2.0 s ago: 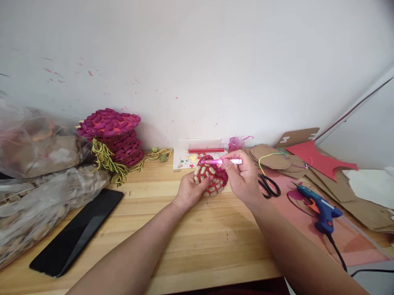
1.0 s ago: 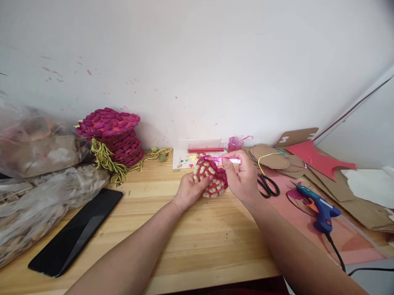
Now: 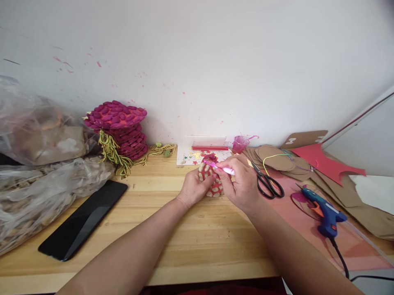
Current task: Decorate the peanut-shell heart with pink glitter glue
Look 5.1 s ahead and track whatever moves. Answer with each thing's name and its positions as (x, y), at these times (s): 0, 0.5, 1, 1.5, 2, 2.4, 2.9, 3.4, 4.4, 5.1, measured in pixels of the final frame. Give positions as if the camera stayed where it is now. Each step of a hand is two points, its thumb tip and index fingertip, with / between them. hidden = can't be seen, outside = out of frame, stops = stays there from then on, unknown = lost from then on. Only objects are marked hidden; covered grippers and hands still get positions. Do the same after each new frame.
pink and white glitter glue pen: (219, 166) (221, 166) (221, 167) (221, 171) (224, 173) (226, 174) (226, 173) (223, 166) (222, 164) (225, 161)
right hand: (219, 168)/(218, 168) (220, 168)/(219, 168) (220, 169)/(218, 169) (218, 173)/(218, 174) (219, 173)/(221, 175) (220, 173)/(223, 175) (221, 172)/(223, 174) (223, 167)/(224, 167) (223, 163)/(223, 165) (227, 159)/(227, 160)

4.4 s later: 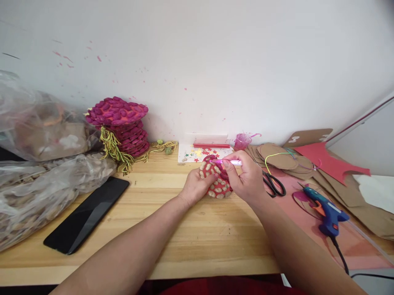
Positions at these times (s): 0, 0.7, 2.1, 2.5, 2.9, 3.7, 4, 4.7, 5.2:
right hand: (225, 161)/(225, 162) (229, 157)/(229, 158) (230, 156)/(229, 157) stops

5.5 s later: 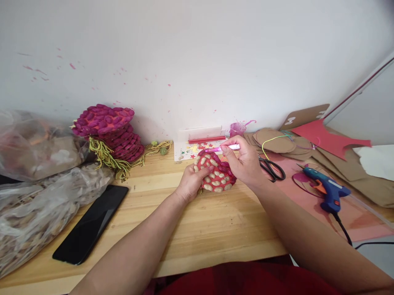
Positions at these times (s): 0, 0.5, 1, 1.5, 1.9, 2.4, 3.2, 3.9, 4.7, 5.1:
right hand: (224, 146)/(224, 148) (223, 148)/(222, 150) (222, 148)/(222, 150) (221, 149)/(221, 150) (221, 150)/(220, 151) (222, 149)/(221, 151) (218, 152)/(218, 153) (219, 151)/(219, 152) (222, 148)/(222, 150) (221, 148)/(222, 150)

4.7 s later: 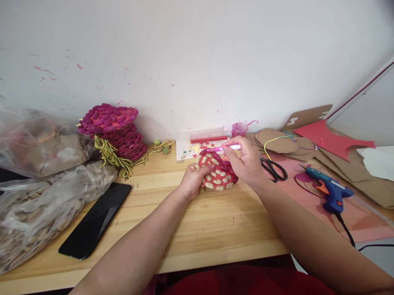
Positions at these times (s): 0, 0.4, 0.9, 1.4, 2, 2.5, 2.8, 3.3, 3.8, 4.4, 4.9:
peanut-shell heart: (217, 170) (216, 170) (217, 170) (216, 171) (216, 172) (216, 170) (214, 167) (213, 164) (212, 162) (210, 161) (209, 159)
left hand: (218, 165)/(215, 163) (219, 165)/(216, 165) (219, 166)/(217, 166) (219, 168)/(217, 168) (219, 169)/(216, 169) (220, 168)/(217, 170) (218, 165)/(215, 165) (218, 164)/(215, 164) (215, 163)/(213, 164) (212, 162)/(210, 162) (211, 161)/(210, 161)

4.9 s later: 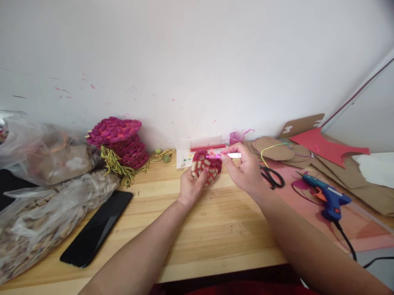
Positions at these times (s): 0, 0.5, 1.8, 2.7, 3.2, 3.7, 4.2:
pink and white glitter glue pen: (222, 156) (222, 156) (236, 141) (240, 130) (238, 132) stops
right hand: (223, 155)/(224, 155) (222, 154)/(223, 155) (236, 137)/(237, 139) (236, 132)/(238, 132) (235, 134)/(237, 135) stops

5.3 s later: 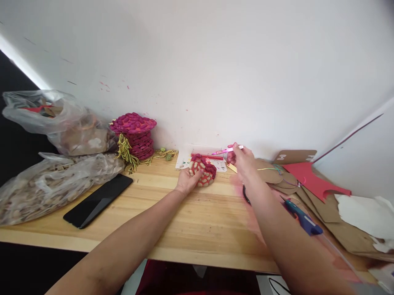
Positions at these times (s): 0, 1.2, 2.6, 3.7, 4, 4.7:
peanut-shell heart: (203, 170) (195, 178) stops
pink and white glitter glue pen: (228, 150) (202, 168) (207, 166) stops
left hand: (205, 169)/(203, 171) (199, 180)/(197, 183) (197, 180)/(199, 182) (199, 177)/(200, 179) stops
right hand: (234, 139)/(229, 147) (199, 166)/(201, 168) (205, 164)/(207, 167) (208, 160)/(211, 165) stops

